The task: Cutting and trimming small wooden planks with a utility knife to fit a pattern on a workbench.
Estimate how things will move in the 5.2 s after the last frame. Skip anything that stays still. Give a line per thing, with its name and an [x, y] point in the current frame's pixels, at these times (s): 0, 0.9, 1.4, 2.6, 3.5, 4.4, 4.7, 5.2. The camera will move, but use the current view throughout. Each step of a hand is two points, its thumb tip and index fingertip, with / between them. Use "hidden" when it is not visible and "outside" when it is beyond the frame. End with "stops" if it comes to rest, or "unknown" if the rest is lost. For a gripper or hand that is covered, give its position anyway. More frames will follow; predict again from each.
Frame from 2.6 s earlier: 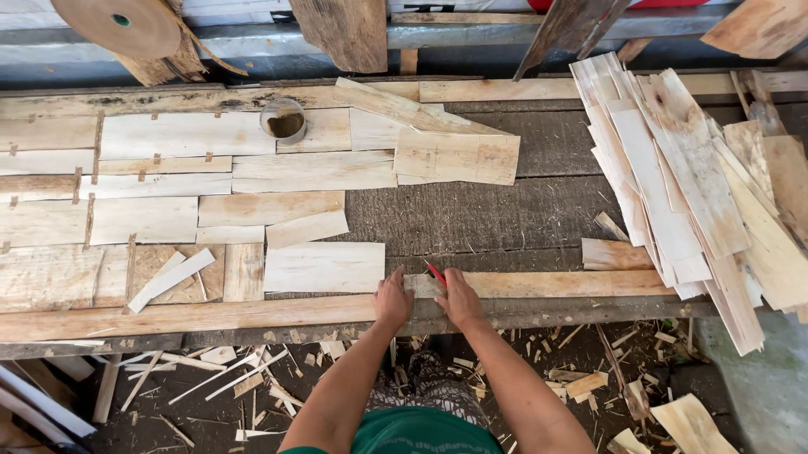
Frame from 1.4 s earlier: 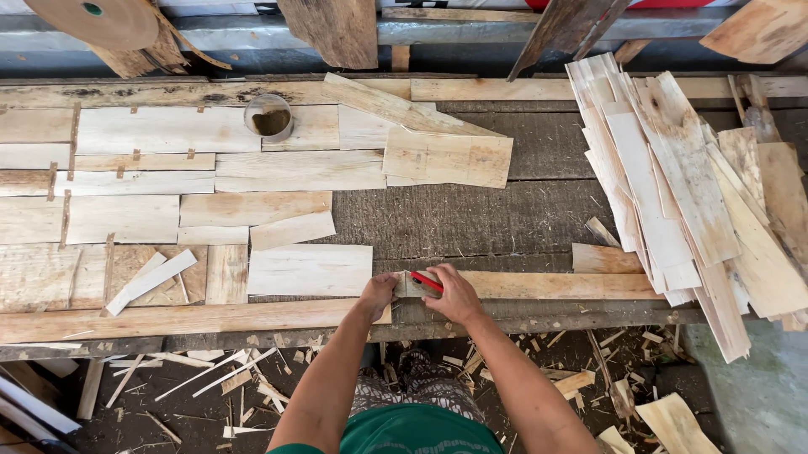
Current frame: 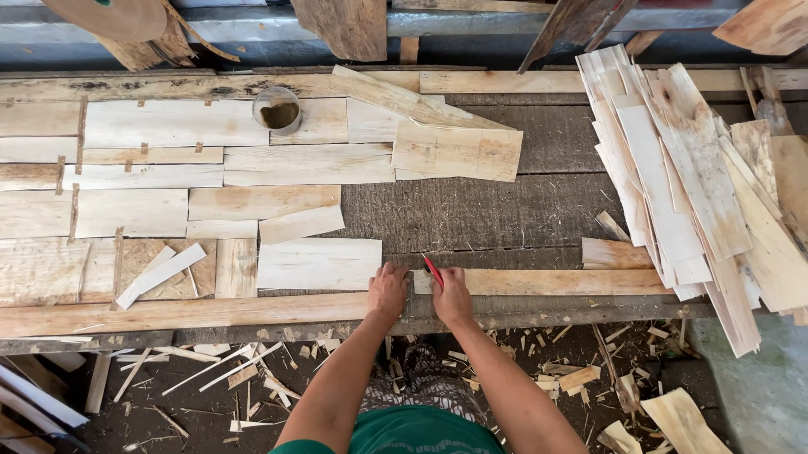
red utility knife: [433, 270] [438, 263] [437, 261] [416, 291] [417, 290] [416, 297] [420, 314] [446, 299]
left hand: [407, 281]/[407, 268] [412, 273]/[409, 276] [398, 272]/[397, 275] [394, 289]/[393, 277] [463, 320]/[449, 299] [468, 325]/[448, 308] [472, 324]/[450, 310] [404, 278]/[395, 269]
right hand: [433, 281]/[437, 273] [431, 282]/[444, 275] [432, 280]/[444, 274] [417, 314]/[427, 285] [408, 317]/[419, 292] [405, 338]/[418, 311] [405, 343]/[418, 316] [443, 314]/[452, 309]

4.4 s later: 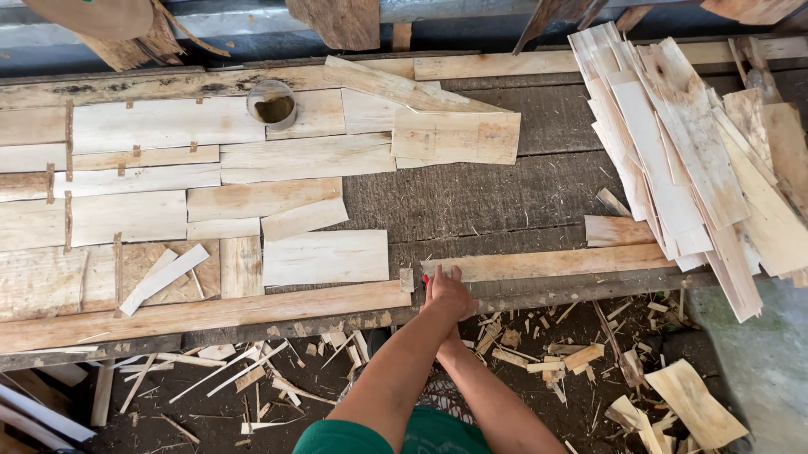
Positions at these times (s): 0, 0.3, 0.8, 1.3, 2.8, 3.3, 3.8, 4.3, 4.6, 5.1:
red utility knife: [425, 279] [430, 295] [455, 279] [464, 255] [456, 272] [456, 273] [447, 278] [446, 271] [448, 270] [464, 259]
left hand: [478, 303]/[457, 289] [483, 301]/[459, 290] [412, 261]/[402, 254] [410, 281]/[398, 264] [413, 286]/[406, 284] [400, 277]/[399, 277] [405, 280]/[400, 277] [410, 285]/[400, 272] stops
right hand: [417, 320]/[429, 292] [418, 325]/[429, 298] [453, 294]/[461, 289] [459, 272]/[471, 256] [464, 290]/[461, 268] [464, 290]/[459, 269] [457, 295]/[452, 274] [452, 287]/[450, 267] [451, 289]/[451, 265] [457, 277]/[472, 257]

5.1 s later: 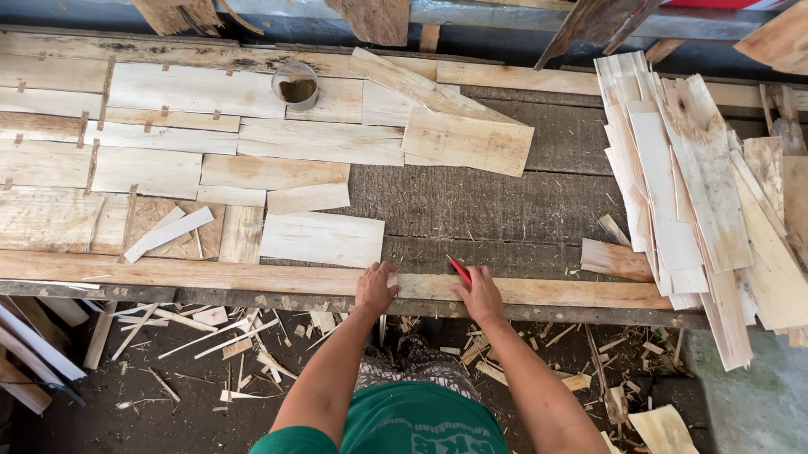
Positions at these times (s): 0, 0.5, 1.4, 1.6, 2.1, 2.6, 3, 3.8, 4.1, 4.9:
red utility knife: [460, 270] [459, 272] [468, 266] [467, 259] [401, 238] [387, 226] [393, 221] [420, 219] [415, 235] [401, 226]
white rectangular veneer plank: [322, 240] [322, 240] [322, 240] [322, 240] [322, 240] [324, 240] [328, 242] [351, 244] [352, 205] [326, 227]
left hand: [400, 289]/[392, 270] [399, 288]/[391, 269] [404, 280]/[393, 265] [390, 267]/[383, 264] [328, 244]/[324, 220] [328, 245]/[326, 215] [331, 250]/[328, 219] [283, 214]/[274, 221] [334, 213]/[324, 204] [353, 229]/[361, 204]
right hand: [449, 286]/[468, 269] [449, 286]/[471, 275] [463, 273]/[472, 266] [465, 267]/[474, 260] [394, 246]/[403, 240] [375, 236]/[388, 234] [379, 231]/[394, 228] [412, 233]/[410, 228] [399, 245]/[402, 240] [400, 237]/[406, 214]

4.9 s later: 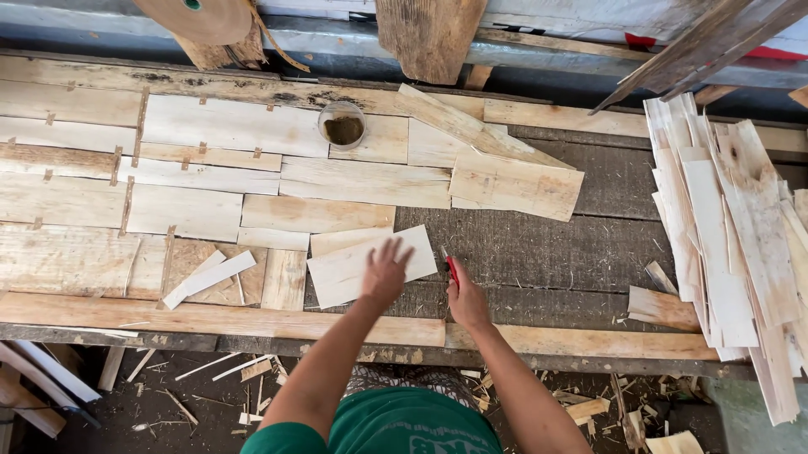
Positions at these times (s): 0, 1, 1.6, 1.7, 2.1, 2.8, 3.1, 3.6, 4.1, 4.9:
red utility knife: [452, 270] [437, 261] [455, 290] [458, 292] [455, 297] [454, 282] [460, 275] [452, 273] [441, 272] [441, 272]
white rectangular veneer plank: [372, 266] [371, 265] [374, 268] [378, 267] [373, 268] [391, 239] [390, 265] [383, 281] [376, 281] [372, 281]
left hand: [402, 271]/[410, 245] [411, 283]/[420, 259] [407, 274]/[415, 252] [404, 267]/[406, 241] [399, 245]/[396, 234] [356, 239]/[351, 238] [351, 269]/[349, 266] [315, 284]/[306, 277] [306, 288]/[306, 284] [295, 285]/[297, 280]
right hand: [452, 282]/[457, 257] [440, 278]/[445, 251] [458, 304]/[463, 280] [461, 306]/[465, 283] [450, 304]/[455, 303] [437, 285]/[439, 284] [441, 283]/[449, 286] [437, 283]/[445, 281] [428, 284]/[436, 280] [429, 284]/[436, 280]

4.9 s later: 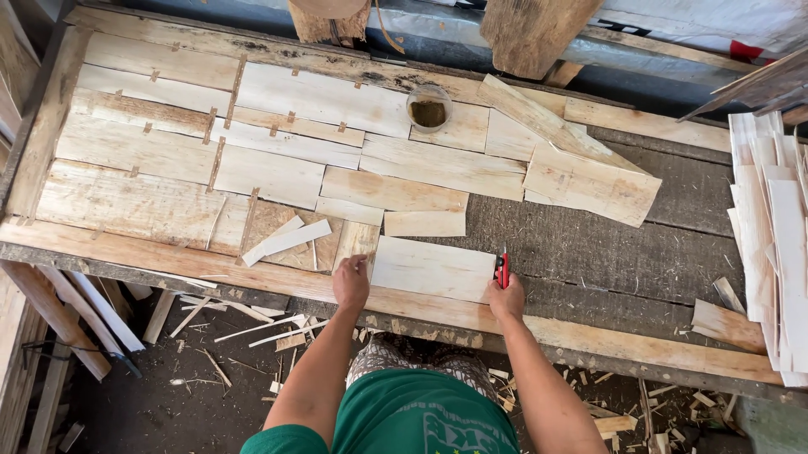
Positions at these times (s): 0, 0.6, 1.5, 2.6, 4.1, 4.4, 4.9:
red utility knife: [504, 270] [502, 267] [469, 234] [474, 229] [470, 225] [469, 227] [486, 229]
left hand: [363, 262]/[364, 258] [377, 266]/[373, 263] [387, 265]/[388, 234] stops
right hand: [491, 280]/[497, 276] [493, 277]/[500, 273] [464, 246]/[471, 240] [464, 241]/[472, 236] [460, 235]/[471, 236] [460, 236]/[468, 238] [474, 236]/[484, 239]

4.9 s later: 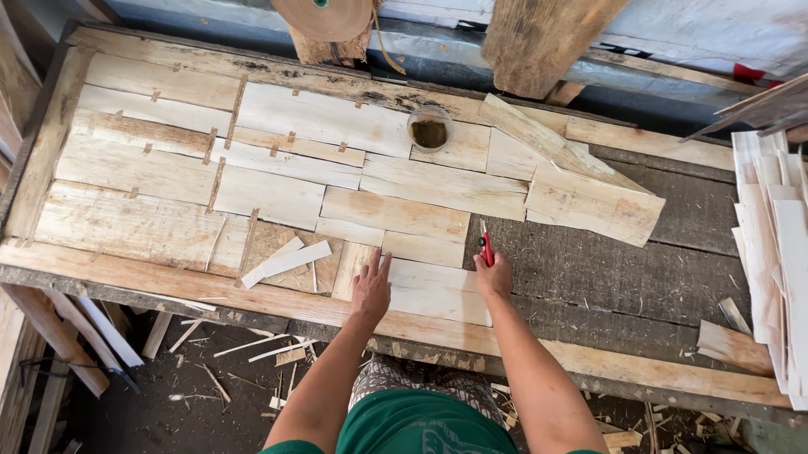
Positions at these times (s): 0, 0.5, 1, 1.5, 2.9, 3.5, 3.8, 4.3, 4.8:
red utility knife: [487, 247] [544, 286] [548, 296] [628, 314] [682, 259] [632, 184] [634, 183] [713, 270] [796, 294]
wide tan veneer plank: [595, 204] [595, 204] [595, 204] [595, 204] [601, 239] [606, 250] [616, 247] [604, 258] [604, 258]
narrow yellowish veneer strip: [562, 148] [562, 148] [562, 148] [562, 148] [562, 148] [558, 155] [561, 159] [630, 245] [764, 287]
left hand: [388, 285]/[386, 251] [426, 293]/[424, 268] [490, 308]/[492, 285] [551, 313]/[542, 283] [548, 214]/[533, 212] [557, 225]/[549, 224] [579, 224]/[569, 222] [587, 234]/[583, 237] [698, 270]/[685, 264]
right hand: [476, 255]/[486, 257] [534, 290]/[542, 294] [546, 303]/[553, 303] [624, 322]/[630, 317] [664, 261]/[668, 259] [622, 202]/[649, 178] [631, 198]/[645, 187] [709, 283]/[723, 263] [788, 304]/outside

